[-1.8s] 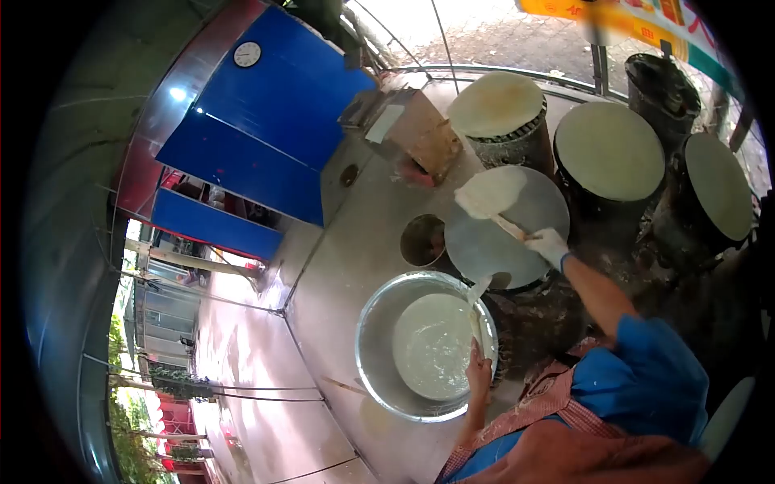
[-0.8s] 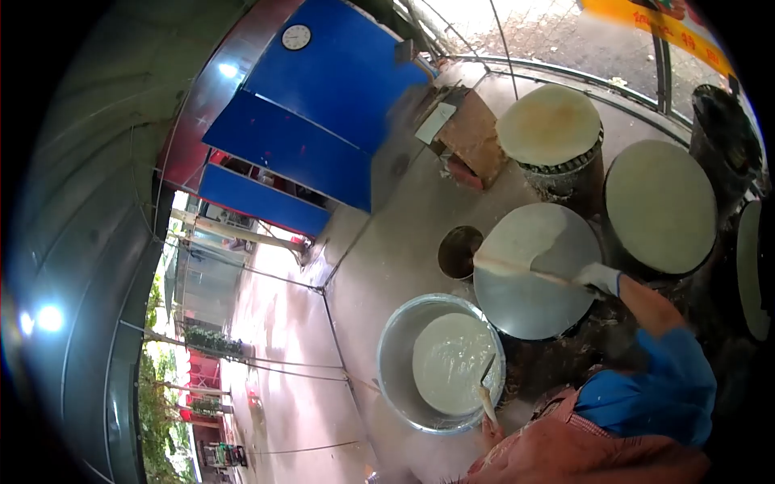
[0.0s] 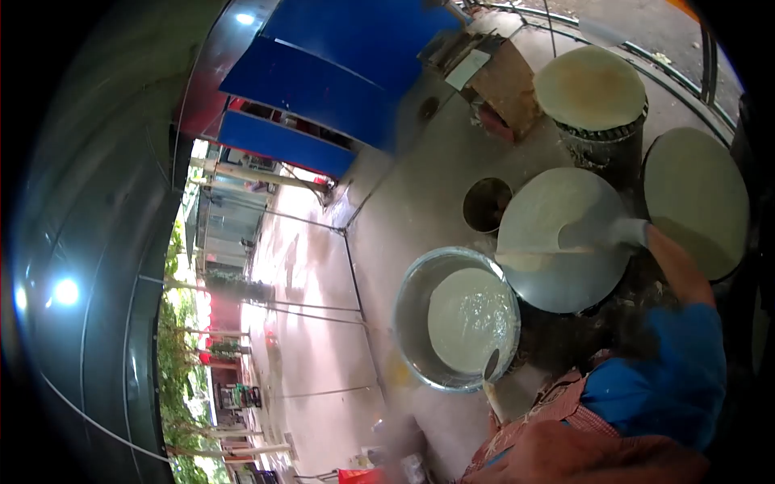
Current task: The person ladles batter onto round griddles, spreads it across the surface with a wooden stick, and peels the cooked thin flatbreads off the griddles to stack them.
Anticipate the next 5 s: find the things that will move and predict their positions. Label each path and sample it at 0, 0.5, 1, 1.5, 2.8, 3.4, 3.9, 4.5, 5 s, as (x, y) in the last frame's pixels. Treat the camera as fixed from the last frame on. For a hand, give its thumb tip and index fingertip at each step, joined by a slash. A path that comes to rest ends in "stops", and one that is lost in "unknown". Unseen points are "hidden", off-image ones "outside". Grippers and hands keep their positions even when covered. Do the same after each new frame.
metal ladle with wooden handle: (489, 387) (489, 398) (481, 406) (459, 416) (490, 406) (501, 396) (492, 400) (499, 342) (519, 338)
flat wooden spreading stick: (564, 252) (569, 271) (600, 285) (551, 339) (625, 269) (618, 239) (592, 293) (602, 269) (589, 317)
left hand: (515, 412)/(503, 400) (515, 427)/(504, 415) (496, 438)/(487, 426) (469, 449)/(465, 436) (491, 440)/(489, 447) (499, 431)/(497, 438) (487, 430)/(483, 438) (498, 363)/(492, 374) (520, 356)/(523, 373)
right hand: (607, 248)/(612, 250) (626, 255)/(622, 255) (663, 268)/(663, 267) (571, 380)/(578, 370) (637, 300)/(640, 300) (623, 257)/(626, 258) (610, 318)/(614, 314) (636, 304)/(642, 302) (616, 351)/(621, 346)

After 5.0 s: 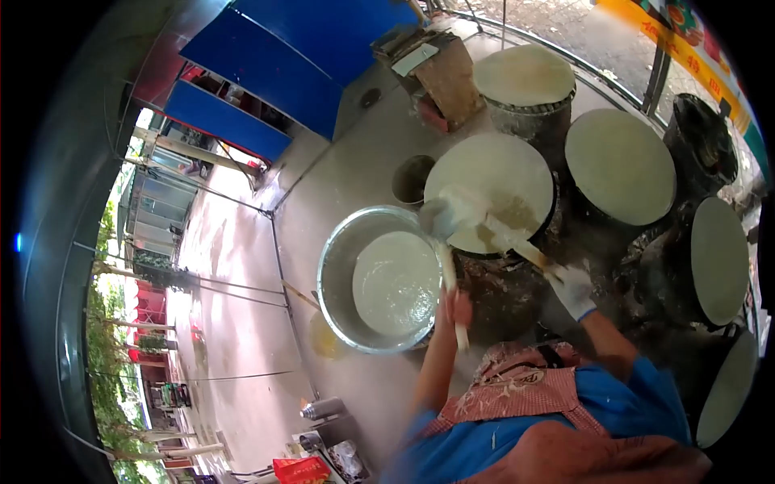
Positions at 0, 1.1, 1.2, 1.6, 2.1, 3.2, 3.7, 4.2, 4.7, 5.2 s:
metal ladle with wooden handle: (448, 264) (380, 322) (381, 318) (276, 298) (283, 275) outside outside outside outside outside
flat wooden spreading stick: (516, 242) (396, 312) (405, 320) (353, 298) (365, 290) outside outside outside outside outside
left hand: (450, 283)/(455, 299) (385, 326)/(379, 333) (383, 324)/(376, 331) (276, 310)/(275, 323) (278, 284)/(277, 293) outside outside outside outside outside
right hand: (547, 273)/(552, 270) (417, 331)/(427, 325) (424, 342)/(435, 336) (385, 337)/(393, 327) (384, 334)/(395, 331) outside outside outside outside outside

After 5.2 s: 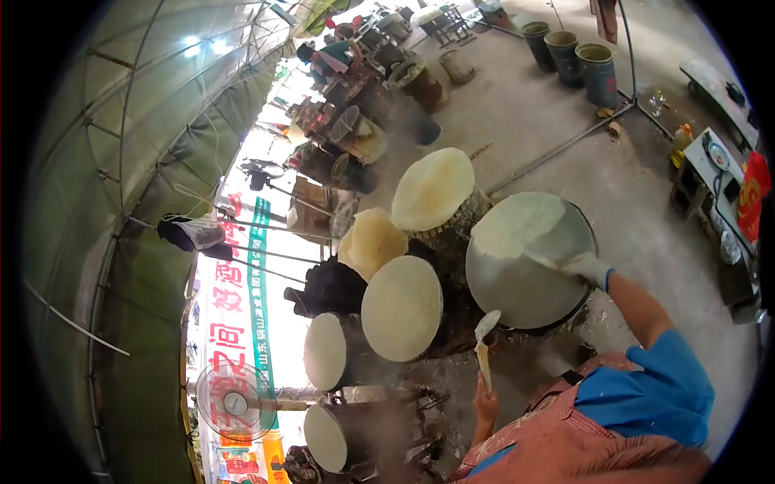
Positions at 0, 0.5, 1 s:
metal ladle with wooden handle: (482, 352) (475, 390) (475, 406)
flat wooden spreading stick: (547, 261) (539, 263) (529, 238)
left hand: (492, 390)/(479, 372) (500, 419)/(481, 408) (504, 433)/(483, 425)
right hand: (562, 267)/(564, 270) (581, 257)/(589, 260) (563, 237)/(567, 239)

